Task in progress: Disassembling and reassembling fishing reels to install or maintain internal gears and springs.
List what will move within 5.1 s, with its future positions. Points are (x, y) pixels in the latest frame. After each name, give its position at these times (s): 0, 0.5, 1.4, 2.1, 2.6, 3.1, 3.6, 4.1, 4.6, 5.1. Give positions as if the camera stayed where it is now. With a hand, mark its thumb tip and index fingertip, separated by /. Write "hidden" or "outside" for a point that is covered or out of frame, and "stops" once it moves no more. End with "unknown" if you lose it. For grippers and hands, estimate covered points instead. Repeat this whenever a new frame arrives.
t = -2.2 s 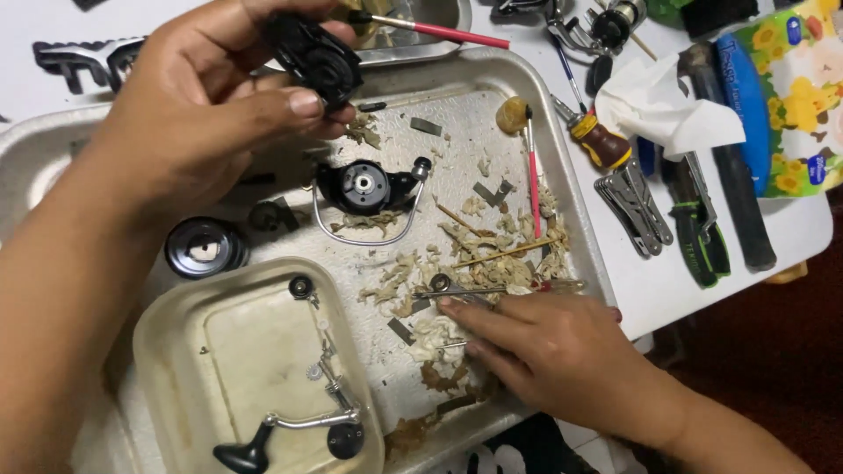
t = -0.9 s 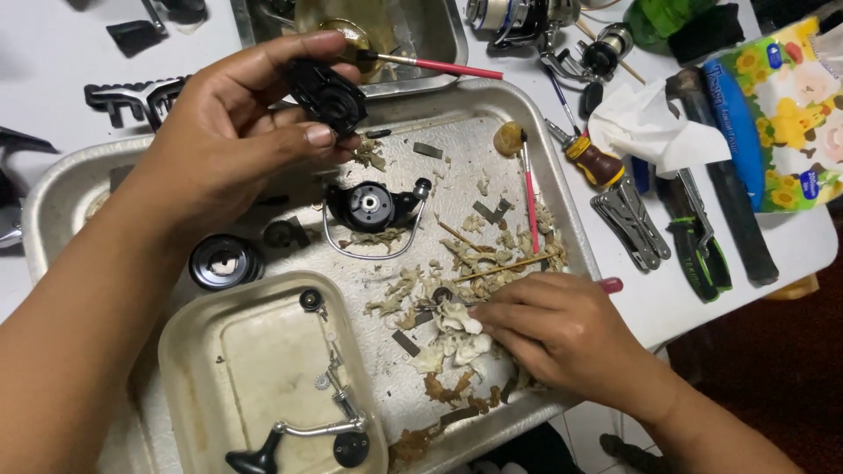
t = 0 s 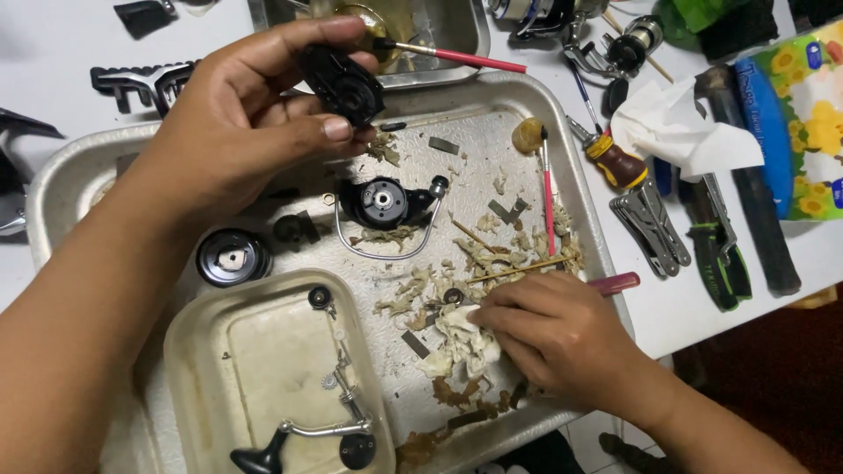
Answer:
black reel side cover: (342, 84) (341, 82) (338, 75) (338, 82) (351, 99) (336, 92) (341, 100) (346, 106) stops
pink-handled screwdriver: (547, 296) (554, 286) (603, 292) (693, 266) outside outside outside outside outside (541, 3)
left hand: (349, 130)/(361, 33) (349, 130)/(359, 31) (344, 128)/(358, 30) (350, 141)/(358, 27) (356, 145)/(378, 62) (317, 74)/(367, 50) (306, 67)/(377, 70) (319, 80)/(379, 75) (337, 111)/(374, 60) (346, 124)/(366, 44)
right hand: (488, 325)/(474, 320) (478, 327)/(472, 311) (501, 316)/(493, 304) (562, 356)/(555, 302) (442, 72)/(434, 78) (377, 35)/(381, 55) (351, 17)/(372, 57) (350, 40)/(362, 55) (357, 59)/(377, 75) (361, 62)/(383, 80)

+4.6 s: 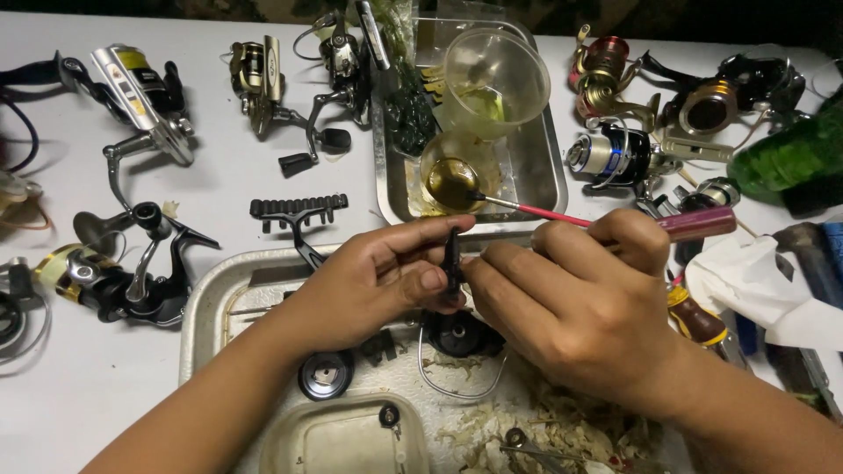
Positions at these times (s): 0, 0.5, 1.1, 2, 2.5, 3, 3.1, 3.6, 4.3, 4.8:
black reel side cover: (452, 262) (448, 265) (455, 265) (434, 238) (448, 255) (456, 262) (456, 262) (460, 267) (458, 275) (456, 291)
pink-handled screwdriver: (619, 236) (625, 241) (627, 246) (638, 306) (660, 318) (613, 356) (615, 354) (607, 361) (625, 369) (643, 386)
left hand: (439, 277)/(469, 224) (444, 286)/(465, 214) (454, 300)/(469, 225) (438, 264)/(439, 212) (457, 291)/(446, 236) (466, 298)/(460, 237) (467, 299)/(461, 238) (470, 308)/(468, 239) (463, 311)/(476, 249) (449, 313)/(486, 266)
right hand: (469, 262)/(480, 266) (469, 257)/(483, 267) (482, 263)/(492, 264) (623, 257)/(614, 156) (538, 263)/(525, 247) (504, 301)/(508, 294) (504, 302)/(507, 295) (499, 300)/(502, 296) (506, 311)/(499, 304) (507, 337)/(495, 323)

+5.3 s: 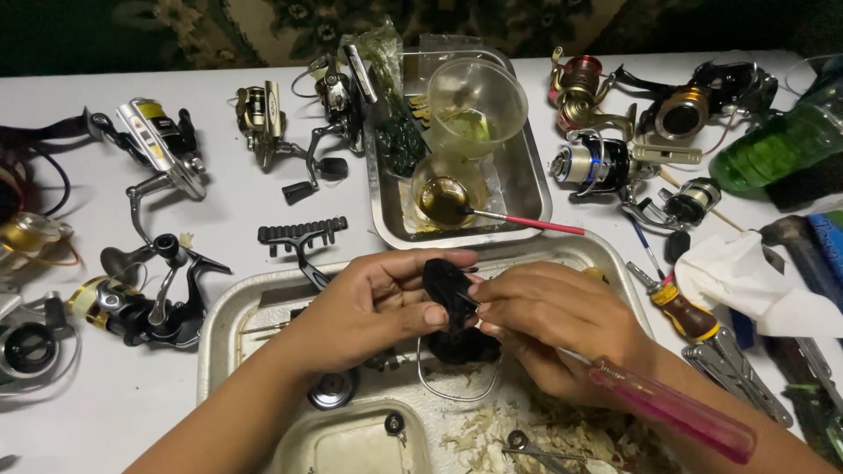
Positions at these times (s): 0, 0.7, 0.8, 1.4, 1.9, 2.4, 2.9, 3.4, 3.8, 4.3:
black reel side cover: (449, 291) (461, 294) stops
pink-handled screwdriver: (606, 373) (609, 319) (610, 320) (603, 289) (603, 305) (593, 307) (589, 284) (587, 298) (598, 284) (604, 302)
left hand: (443, 320)/(472, 263) (461, 327)/(482, 260) stops
right hand: (485, 328)/(484, 319) (494, 316)/(493, 311) (496, 312)/(494, 305) (496, 312)/(496, 306) (490, 320)/(492, 315) (487, 321)/(490, 314) (490, 312)/(490, 309) (488, 309)/(492, 301) (487, 302)/(495, 300) (486, 302)/(490, 293)

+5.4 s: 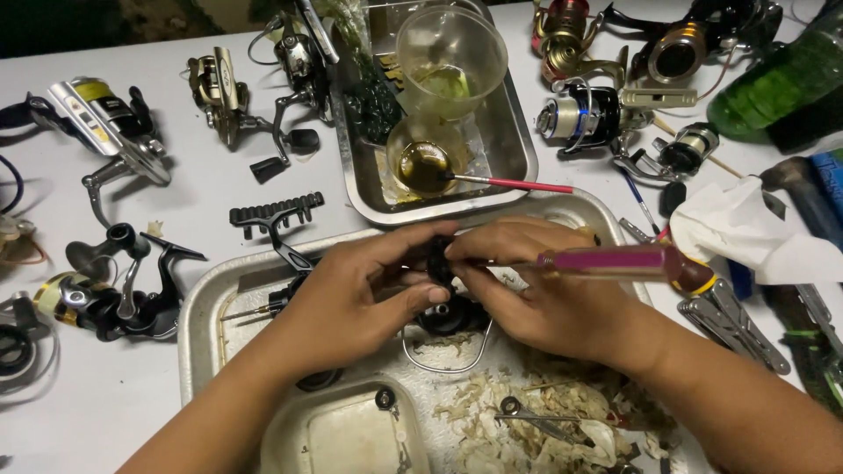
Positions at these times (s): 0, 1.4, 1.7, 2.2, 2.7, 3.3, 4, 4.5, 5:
pink-handled screwdriver: (557, 263) (554, 295) (562, 292) (584, 308) (587, 320) (596, 329) (596, 282) (587, 293) (578, 293)
left hand: (441, 293)/(455, 229) (434, 283)/(452, 227) (422, 274)/(452, 237) (413, 274)/(455, 245) (417, 280)/(457, 250) (431, 289)/(457, 242) (435, 290)/(452, 233) (444, 297)/(453, 230) (441, 295)/(451, 234)
right hand: (458, 277)/(456, 252) (454, 276)/(453, 275) (450, 285)/(454, 280) (459, 294)/(458, 289) (463, 297)/(455, 293) (462, 298)/(470, 293) (461, 279)/(482, 278) (458, 274)/(478, 277) (452, 275)/(470, 274)

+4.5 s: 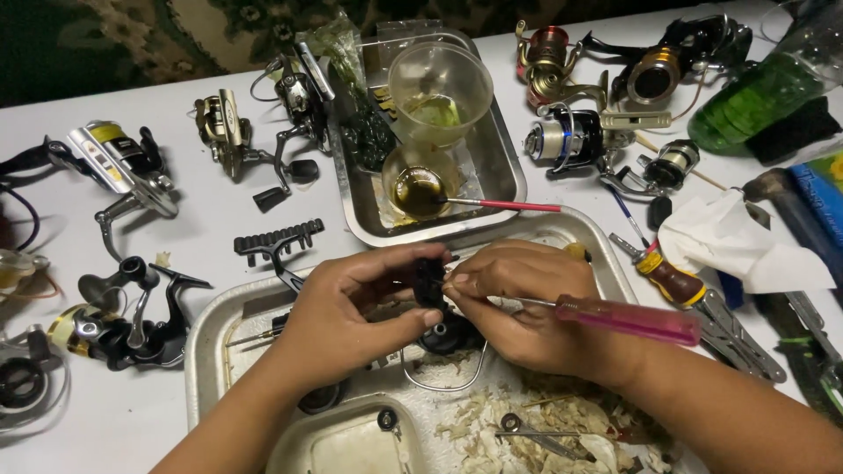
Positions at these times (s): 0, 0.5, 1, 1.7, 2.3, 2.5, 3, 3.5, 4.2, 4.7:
black reel side cover: (428, 282) (429, 286) (416, 268) (419, 274) (421, 274) (419, 274) (420, 276) stops
pink-handled screwdriver: (569, 308) (562, 308) (605, 245) (571, 279) (548, 330) (556, 320) (559, 302) (554, 289) (556, 284) (582, 244)
left hand: (436, 317)/(443, 252) (434, 314)/(440, 256) (419, 303)/(428, 237) (424, 308)/(430, 240) (427, 309)/(435, 248) (427, 309)/(432, 245) (424, 309)/(430, 248) stops
right hand: (448, 294)/(466, 296) (443, 295)/(459, 293) (469, 259)/(479, 248) (448, 281)/(460, 278) (439, 305)/(447, 302) (437, 306)/(451, 302) (440, 304)/(453, 298) (441, 301)/(453, 295) (440, 301)/(449, 294) (460, 276)/(472, 276)

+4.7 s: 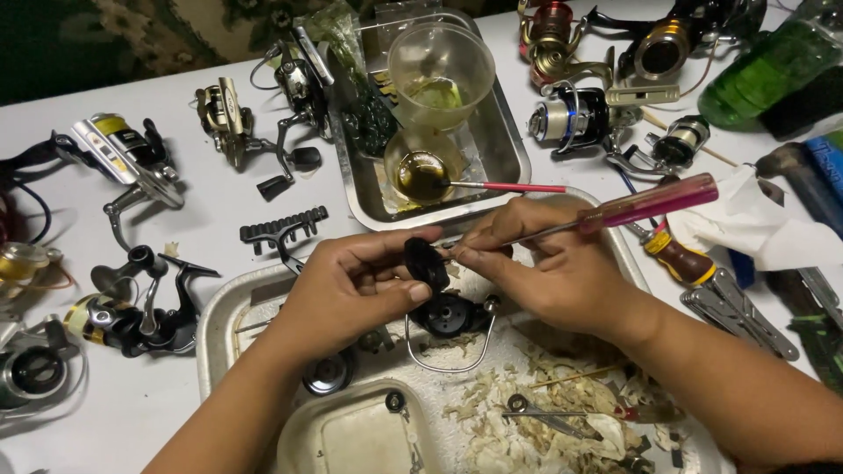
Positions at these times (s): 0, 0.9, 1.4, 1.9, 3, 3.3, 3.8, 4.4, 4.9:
black reel side cover: (425, 263) (424, 265) (425, 266) (426, 273) (432, 277) (436, 273) (400, 246) (410, 262) (418, 272)
pink-handled screwdriver: (586, 221) (567, 289) (574, 260) (576, 273) (576, 281) (580, 237) (602, 280) (580, 276) (564, 291)
left hand: (426, 294)/(438, 236) (429, 293)/(439, 240) (430, 302)/(437, 238) (438, 307)/(441, 243) (435, 301)/(441, 246) (437, 299)/(442, 243) (380, 253)/(418, 208) (391, 253)/(433, 222) (395, 250)/(449, 234)
right hand: (463, 257)/(475, 257) (442, 290)/(461, 287) (451, 277)/(465, 272) (452, 279)/(466, 272) (450, 288)/(472, 285) (460, 269)/(477, 265) (467, 255)/(477, 242) (454, 279)/(454, 269) (439, 291)/(443, 276)

